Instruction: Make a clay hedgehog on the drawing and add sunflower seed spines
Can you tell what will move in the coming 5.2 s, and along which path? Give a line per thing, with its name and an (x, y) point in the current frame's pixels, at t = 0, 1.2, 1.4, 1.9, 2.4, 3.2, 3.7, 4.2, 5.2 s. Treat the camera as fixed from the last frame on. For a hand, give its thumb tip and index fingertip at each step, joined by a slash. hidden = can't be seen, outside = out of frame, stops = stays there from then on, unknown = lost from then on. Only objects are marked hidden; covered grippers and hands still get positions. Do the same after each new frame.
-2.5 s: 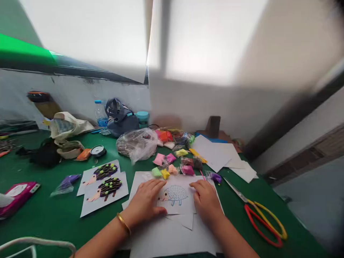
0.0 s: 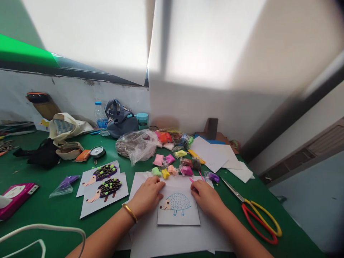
magenta clay packet: (187, 171) (187, 171) (187, 171) (187, 171) (187, 174) (179, 183) (177, 187) (175, 186) (178, 189)
left hand: (162, 195)/(166, 187) (164, 187)/(163, 190) (164, 185)/(165, 189) (163, 187)/(164, 189) (166, 186)/(167, 183) (178, 185)/(177, 182) (175, 188)/(173, 189) (176, 190)/(172, 187) (174, 187)/(178, 177)
right hand: (195, 191)/(192, 191) (191, 184)/(190, 187) (191, 184)/(189, 187) (193, 176)/(192, 167) (189, 178)/(186, 170) (181, 185)/(177, 183) (178, 191)/(177, 189) (179, 191)/(179, 194) (178, 190)/(176, 191)

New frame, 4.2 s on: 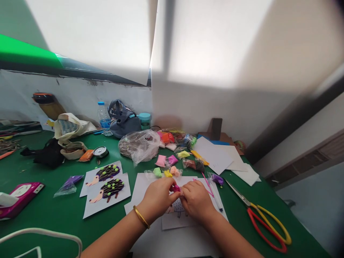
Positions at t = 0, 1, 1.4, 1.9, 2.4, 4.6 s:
magenta clay packet: (177, 188) (181, 191) (185, 190) (185, 193) (191, 173) (192, 173)
left hand: (178, 192)/(175, 189) (177, 189)/(181, 179) (178, 187)/(176, 192) (179, 190)/(177, 190) (174, 180)/(171, 182) unknown
right hand: (181, 194)/(181, 197) (181, 192)/(179, 193) (183, 190)/(180, 192) (179, 194)/(178, 194) (189, 177)/(189, 168) (175, 218)/(168, 181)

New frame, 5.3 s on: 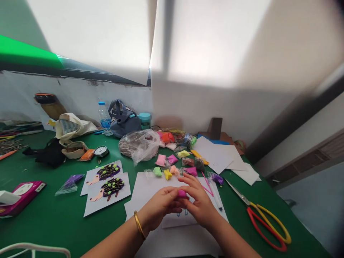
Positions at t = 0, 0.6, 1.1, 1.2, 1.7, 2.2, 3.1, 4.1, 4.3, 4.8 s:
hedgehog drawing card: (180, 217) (180, 217) (180, 217) (180, 217) hidden hidden (180, 203) (181, 197) stops
magenta clay piece: (182, 193) (184, 199) hidden hidden hidden hidden hidden hidden hidden (160, 174)
large white paper sheets: (177, 234) (177, 234) (177, 234) (177, 234) (177, 234) (177, 234) (177, 234) (178, 225) stops
left hand: (182, 188)/(187, 194) (188, 199)/(188, 198) (183, 180)/(189, 172) (183, 178)/(195, 174) (188, 185)/(194, 176) (189, 188)/(200, 184) (158, 189)/(165, 185) (164, 186)/(166, 185) (164, 184)/(165, 185) (165, 175)/(166, 172)
right hand: (179, 198)/(175, 192) (184, 205)/(180, 180) (174, 219)/(169, 180) (174, 213)/(172, 176) (168, 245)/(161, 196) (169, 236)/(161, 193) (199, 192)/(189, 184) (194, 187)/(191, 184) (194, 187)/(192, 186) (196, 186)/(191, 182)

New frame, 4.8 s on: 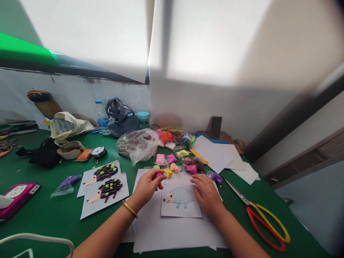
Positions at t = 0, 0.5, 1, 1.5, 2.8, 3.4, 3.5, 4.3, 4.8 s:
magenta clay piece: (159, 175) (167, 180) (170, 184) (174, 187) (178, 187) (192, 179) (192, 180) (193, 177) (193, 177)
left hand: (164, 175)/(165, 172) (169, 179)/(170, 180) (173, 186)/(172, 185) (175, 190)/(178, 186) (174, 189)/(176, 188) (170, 185)/(172, 186) stops
right hand: (195, 186)/(190, 182) (185, 189)/(180, 182) (172, 194)/(173, 182) (175, 190)/(173, 190) (178, 191)/(175, 185) (195, 181)/(193, 176) (195, 181)/(193, 176) (196, 178)/(191, 173) (184, 171)/(179, 167)

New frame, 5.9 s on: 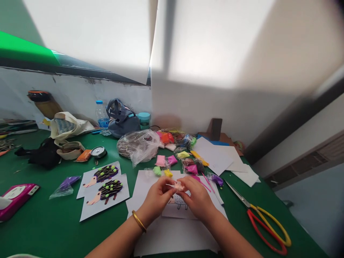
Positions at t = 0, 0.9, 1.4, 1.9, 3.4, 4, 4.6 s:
peach clay packet: (178, 186) (179, 195) (180, 195) (185, 189) (181, 175) stops
small peach clay piece: hidden hidden hidden (170, 182) (168, 177) (179, 193) (181, 199)
left hand: (177, 189)/(177, 184) (177, 194)/(175, 200) (178, 194)/(177, 197) (173, 183)/(172, 182) (170, 180)/(171, 174) (182, 194)/(178, 195) (184, 202)/(181, 210)
right hand: (178, 190)/(176, 185) (181, 194)/(180, 198) (182, 194)/(181, 198) (182, 192)/(185, 197) (184, 176)/(180, 166) (183, 198)/(177, 188) (180, 208)/(178, 201)

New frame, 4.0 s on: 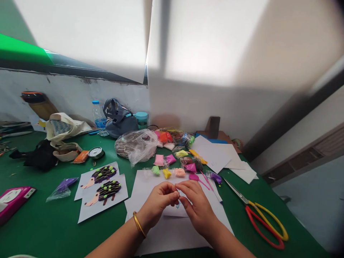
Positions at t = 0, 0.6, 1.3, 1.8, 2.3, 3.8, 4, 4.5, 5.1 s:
small peach clay piece: (177, 192) (179, 198) (177, 196) (178, 200) (180, 201) (169, 210) hidden hidden hidden
left hand: (180, 193)/(176, 194) (182, 201)/(179, 209) (180, 196)/(180, 207) (181, 199)/(181, 208) (182, 198)/(182, 206) (165, 222)/(170, 224) stops
right hand: (181, 197)/(175, 187) (178, 207)/(176, 200) (177, 207)/(174, 197) (180, 202)/(178, 203) (182, 201)/(180, 201) (174, 214)/(171, 211) (177, 227)/(172, 213) (174, 226)/(170, 211) (175, 230)/(169, 206)

